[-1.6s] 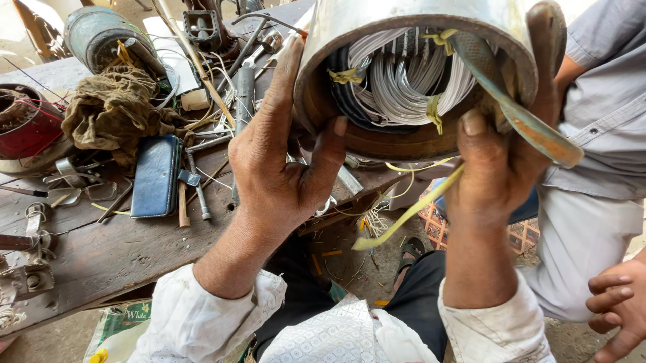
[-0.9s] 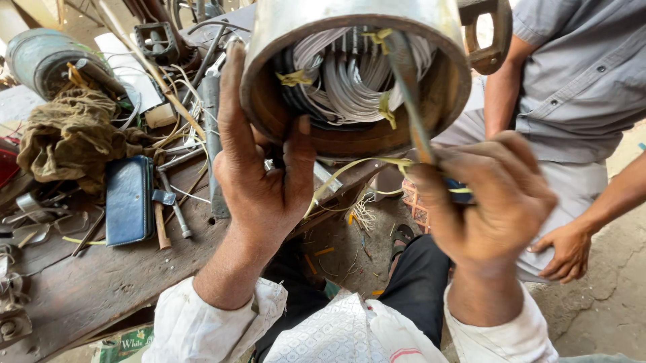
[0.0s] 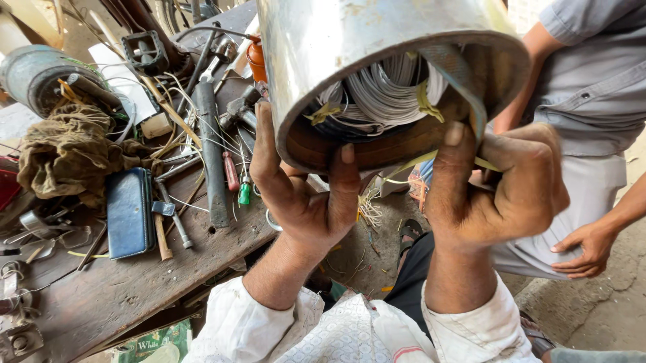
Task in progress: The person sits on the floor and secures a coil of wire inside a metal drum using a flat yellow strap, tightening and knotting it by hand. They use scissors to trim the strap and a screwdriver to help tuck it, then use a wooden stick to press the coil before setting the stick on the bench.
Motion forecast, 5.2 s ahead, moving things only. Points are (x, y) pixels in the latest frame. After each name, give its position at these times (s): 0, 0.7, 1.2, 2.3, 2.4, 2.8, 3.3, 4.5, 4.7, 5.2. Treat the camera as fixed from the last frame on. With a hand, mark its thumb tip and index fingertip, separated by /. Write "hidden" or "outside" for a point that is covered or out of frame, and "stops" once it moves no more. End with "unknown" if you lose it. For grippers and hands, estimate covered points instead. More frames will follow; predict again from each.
flat yellow strap: (429, 156) (359, 237) (362, 261) (343, 272) (329, 272) (309, 306) (515, 324) (471, 133) (476, 149) (451, 304)
green-handled screwdriver: (244, 188) (244, 188) (244, 188) (241, 204) (270, 228) (318, 272) (548, 235) (531, 99) (512, 133) (434, 207)
left hand: (346, 155)/(263, 125) (266, 167)/(260, 137) (225, 195)/(216, 187) (222, 163)/(202, 137) (252, 188)/(222, 156) (286, 206)/(281, 181) (319, 219)/(315, 195) (352, 224)/(350, 211) (357, 219)/(347, 194) (321, 180)/(258, 96)
right hand: (457, 121)/(477, 152) (376, 235)/(382, 228) (378, 266)/(378, 262) (339, 265)/(338, 239) (323, 264)/(313, 248) (317, 284)/(301, 272) (543, 254)/outside (485, 125)/(596, 71) (470, 132)/(593, 100) (407, 213)/(475, 201)

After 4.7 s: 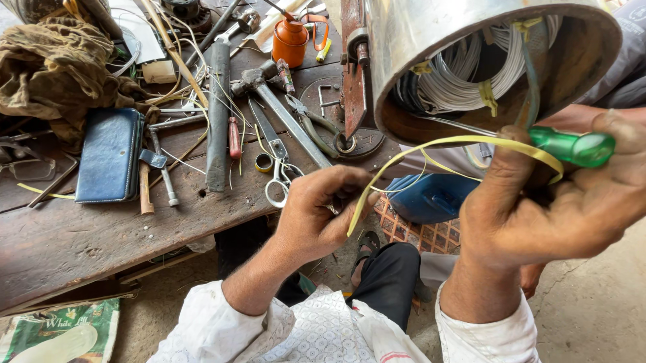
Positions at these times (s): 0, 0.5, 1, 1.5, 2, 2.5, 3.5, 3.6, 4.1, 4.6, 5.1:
flat yellow strap: (510, 144) (459, 270) (443, 251) (353, 225) (349, 226) (326, 224) (389, 220) (387, 215) (395, 232) (379, 240) (369, 244)
green-handled screwdriver: (535, 138) (456, 191) (453, 176) (396, 186) (393, 180) (379, 178) (385, 175) stops
left hand: (375, 196)/(370, 173) (371, 147)/(351, 54) (356, 144)/(337, 71) (354, 144)/(333, 78) (346, 148)/(330, 77) (326, 127)/(347, 84) (359, 228)/(367, 211) (342, 208)/(347, 196) (343, 233)/(346, 223) (380, 258)/(381, 226) (358, 254)/(359, 242)
right hand: (510, 129)/(605, 120) (434, 191)/(489, 190) (421, 180)/(466, 176) (357, 197)/(403, 184) (344, 199)/(397, 187) (360, 165)/(380, 183) (408, 231)/(398, 222) (415, 223)/(402, 227) (447, 259)/(432, 255) (378, 254)/(382, 246) (374, 249)/(380, 246)

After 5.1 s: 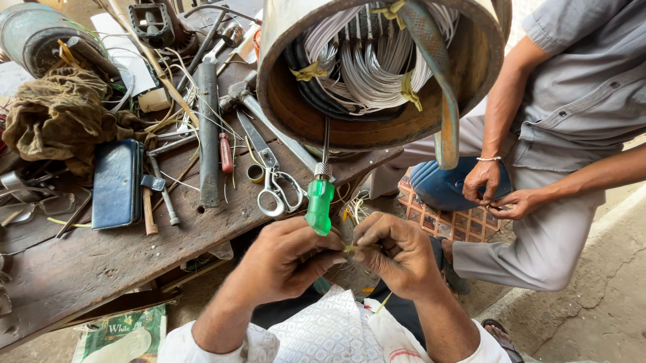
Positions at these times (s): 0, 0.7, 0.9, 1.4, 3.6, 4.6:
flat yellow strap: (350, 249) (346, 237) (344, 239) (365, 231) (418, 260) (389, 123)
left hand: (337, 260)/(335, 249) (330, 238)/(332, 232) (313, 220)/(316, 214) (314, 219)/(323, 204) unknown
right hand: (359, 253)/(367, 248) (355, 245)/(361, 236) (351, 255)/(361, 241) (380, 244)/(394, 232) (393, 289)/(402, 294) (405, 127)/(426, 134)

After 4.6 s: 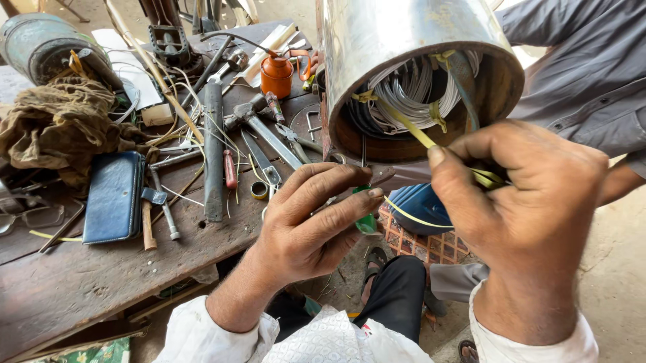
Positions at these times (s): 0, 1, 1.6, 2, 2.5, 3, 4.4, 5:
flat yellow strap: (429, 144) (410, 131) (398, 209) (390, 238) (394, 175) (401, 171) (392, 181) (386, 183)
green-handled screwdriver: (364, 197) (370, 222) (374, 115) (326, 222) (303, 267) (252, 172) hidden (246, 165)
left hand: (370, 229)/(379, 189) (377, 230)/(395, 187) (420, 116)/(392, 137) (378, 262)/(367, 243) (338, 263)/(319, 258) (267, 174)/(253, 161) (347, 182)/(336, 162) (349, 201)/(349, 182)
right hand: (444, 147)/(460, 154) (413, 136)/(428, 137) (415, 146)/(417, 113) (422, 146)/(427, 132) (423, 175)/(431, 156) (433, 217)/(432, 208) (449, 171)/(458, 164) (403, 176)/(409, 171)

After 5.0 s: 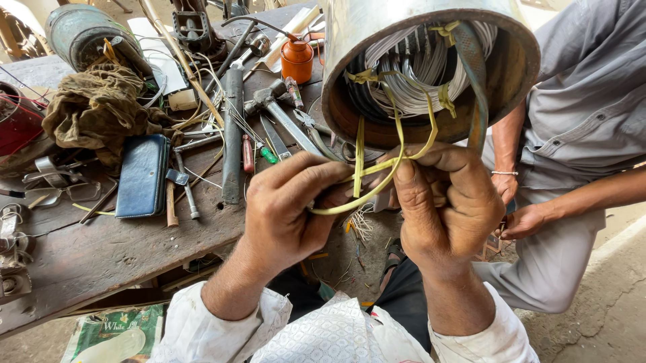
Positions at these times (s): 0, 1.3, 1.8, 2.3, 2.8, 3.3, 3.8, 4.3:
flat yellow strap: (389, 171) (402, 168) (374, 207) (367, 152) (373, 130) (381, 143) (387, 159) (370, 142)
left hand: (349, 189)/(349, 169) (372, 258)/(375, 251) outside (353, 274)/(328, 272) (324, 212)/(331, 215) (381, 210)/(369, 191) (392, 240)/(392, 211) (354, 216)/(358, 195)
right hand: (408, 165)/(415, 159) (415, 245)/(403, 218) (476, 177)/(425, 188) (475, 97)/(445, 135) (499, 128)/(467, 139) (411, 123)/(395, 107) (415, 130)/(405, 113) (418, 167)/(423, 140)

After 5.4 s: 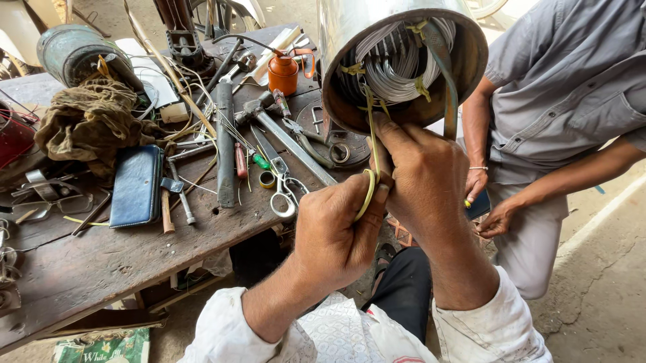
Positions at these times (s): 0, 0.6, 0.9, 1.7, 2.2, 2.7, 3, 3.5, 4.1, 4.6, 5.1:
flat yellow strap: (371, 131) (368, 128) (375, 129) (368, 132) (365, 121) (382, 134) (378, 129) (366, 139) (364, 130) (362, 140) (370, 132)
left hand: (385, 191)/(385, 188) (352, 181)/(347, 194) (352, 168)/(351, 183) (291, 156)/(320, 173) (361, 175)/(350, 147) (381, 181)/(385, 150) (387, 177)/(383, 155) (375, 182)/(370, 163) (366, 183)/(365, 164) (364, 183)/(362, 170) (377, 185)/(381, 165)
right hand: (373, 147)/(375, 117) (388, 136)/(386, 129) (398, 119)/(399, 100) (438, 126)/(419, 108) (442, 145)/(452, 134) (413, 185)/(406, 165) (393, 158)/(384, 140) (390, 164)/(369, 145) (388, 170)/(372, 149) (378, 174)/(382, 159) (408, 164)/(427, 115)

